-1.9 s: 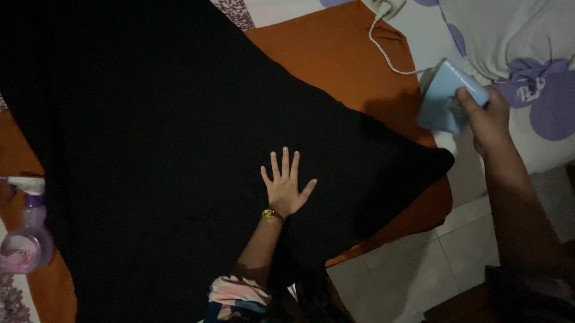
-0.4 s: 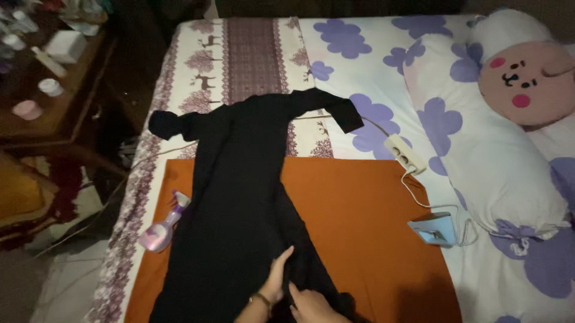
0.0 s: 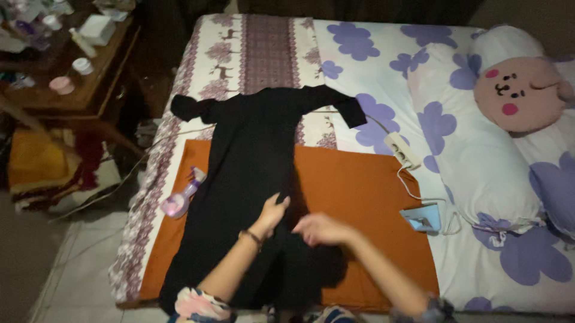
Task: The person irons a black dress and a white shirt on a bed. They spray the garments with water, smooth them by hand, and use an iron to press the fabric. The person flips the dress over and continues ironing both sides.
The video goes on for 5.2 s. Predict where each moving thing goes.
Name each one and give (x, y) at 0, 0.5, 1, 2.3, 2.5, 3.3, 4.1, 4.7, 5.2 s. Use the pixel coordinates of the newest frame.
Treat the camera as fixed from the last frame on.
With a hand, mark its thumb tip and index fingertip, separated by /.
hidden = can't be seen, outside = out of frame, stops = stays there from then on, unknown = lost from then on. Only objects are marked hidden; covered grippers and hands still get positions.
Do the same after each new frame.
black dress: (252, 193) (279, 205) (276, 209) (264, 229) (276, 249) (266, 231) (270, 259) (255, 237) (266, 238)
left hand: (287, 199)/(289, 196) (318, 291)/(306, 291) (266, 185)/(266, 180) (227, 199)/(204, 168) (307, 239)/(307, 198) (243, 174)/(258, 173) (284, 243)/(285, 233) (204, 231)/(196, 218) (200, 225)/(195, 223)
right hand: (303, 238)/(294, 233) (331, 175)/(322, 178) (294, 190)/(288, 179) (335, 194)/(328, 183) (298, 213)/(298, 204) (330, 221)/(310, 209) (322, 240)/(311, 226) (330, 199)/(327, 190) (351, 203)/(350, 199)

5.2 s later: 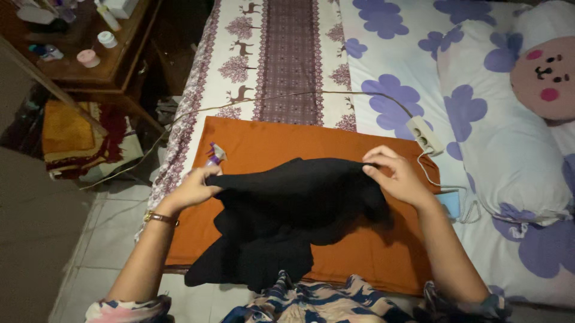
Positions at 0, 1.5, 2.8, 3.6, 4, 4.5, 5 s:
black dress: (283, 206) (164, 251) outside (181, 266) (225, 209) (323, 185) (329, 199)
left hand: (223, 189)/(219, 186) outside/(2, 320) outside (60, 304)/(63, 291) (30, 233)/(27, 208) (150, 120)/(156, 96) (253, 145)/(258, 133)
right hand: (365, 169)/(364, 166) (186, 185)/(186, 189) outside (250, 203)/(250, 195) (346, 128)/(345, 126) (491, 139)/(494, 122) (416, 158)/(411, 154)

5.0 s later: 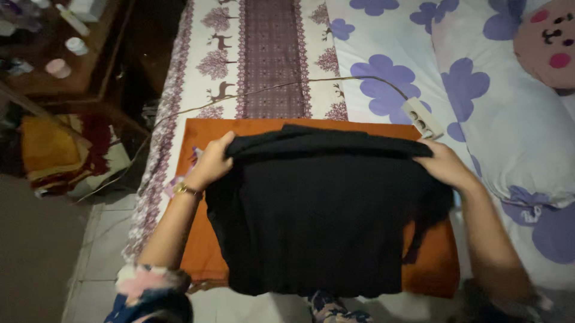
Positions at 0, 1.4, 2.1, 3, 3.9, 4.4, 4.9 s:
black dress: (319, 211) (307, 184) (305, 184) (309, 177) (310, 182) (300, 176) (300, 176)
left hand: (229, 157)/(234, 144) (254, 157)/(240, 156) (253, 183)/(241, 187) (252, 235)/(249, 221) (241, 244)/(239, 242) (249, 227)/(238, 220) (245, 219)/(240, 211)
right hand: (414, 157)/(408, 152) (393, 144)/(405, 140) (371, 197)/(373, 206) (334, 212)/(340, 205) (264, 211)/(267, 202) (294, 203)/(297, 196) (437, 204)/(456, 209)

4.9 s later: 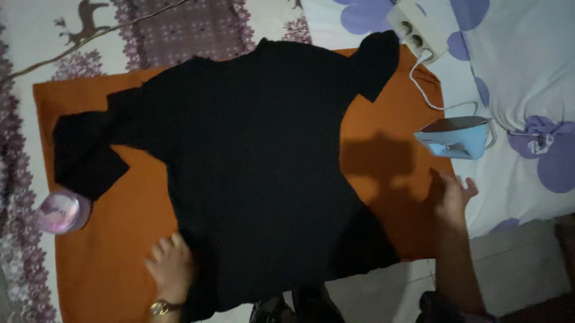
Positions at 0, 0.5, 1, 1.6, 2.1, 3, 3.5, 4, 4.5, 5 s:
light blue iron: (456, 138) (452, 155) (311, 139) (236, 96) (208, 84) (232, 177) (292, 180) (316, 66) (319, 174) (409, 165)
left hand: (189, 250)/(179, 239) (224, 183)/(194, 166) (151, 135)/(123, 127) (132, 124)/(125, 118) (173, 178)/(152, 178) (155, 172)/(158, 173) (198, 157)/(178, 143) (244, 128)/(214, 102) (249, 130)/(222, 107) (272, 160)/(261, 141)
right hand: (443, 174)/(464, 177) (457, 157)/(469, 155) (290, 135)/(305, 117) (205, 99)/(224, 87) (173, 84)/(191, 70) (209, 194)/(211, 173) (274, 194)/(279, 176) (290, 52)/(311, 49) (304, 181)/(315, 165) (411, 158)/(418, 147)

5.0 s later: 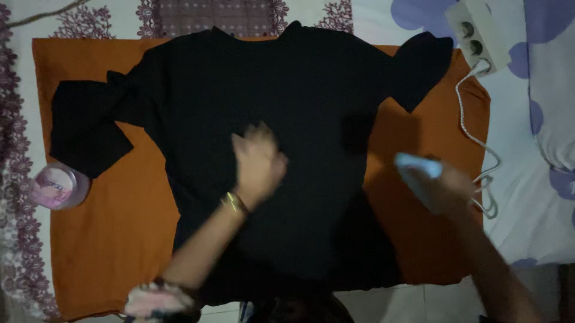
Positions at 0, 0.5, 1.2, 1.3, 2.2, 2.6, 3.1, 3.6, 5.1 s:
black dress: (270, 161) (265, 170) (279, 163) (282, 160) (277, 269) (278, 281) (281, 292) outside outside
light blue iron: (426, 179) (451, 157) (457, 157) stops
left hand: (280, 160)/(270, 137) (361, 247)/(361, 244) (216, 284)/(168, 269) (206, 280)/(184, 272) outside/(185, 303) outside outside outside unknown
right hand: (430, 173)/(439, 162) (448, 174)/(454, 162) (369, 258)/(399, 246) (371, 259)/(380, 250) outside/(393, 295) outside/(399, 315) outside/(423, 293) outside unknown

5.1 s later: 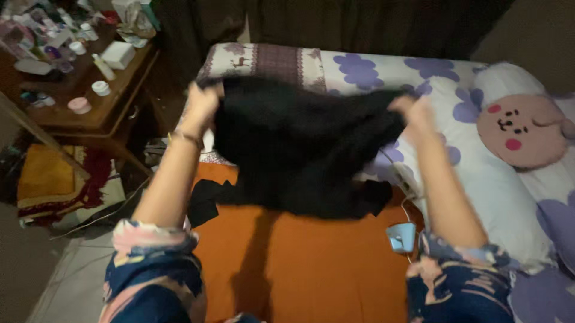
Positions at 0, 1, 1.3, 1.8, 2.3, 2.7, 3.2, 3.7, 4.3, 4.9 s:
black dress: (296, 148) (290, 216) (293, 210) (292, 207) (293, 197) (293, 212) (292, 210) (288, 208) (289, 203) (289, 203)
purple spray bottle: (197, 205) (197, 205) (197, 205) (197, 205) (197, 205) (197, 205) (197, 205) (197, 205) (200, 198) (270, 218)
left hand: (220, 92)/(220, 85) (238, 268)/(231, 271) (213, 272)/(200, 277) (199, 289)/(190, 278) (221, 248)/(222, 245) (200, 276)/(187, 280) (220, 244)/(205, 241) (205, 232)/(199, 231) (204, 204)/(194, 198) (271, 229)/(266, 221)
right hand: (394, 110)/(393, 111) (357, 266)/(367, 265) (362, 268)/(380, 272) (374, 293)/(385, 274) (354, 260)/(353, 257) (395, 305)/(403, 301) (342, 250)/(351, 239) (365, 234)/(369, 234) (280, 222)/(282, 210) (275, 205)/(274, 204)

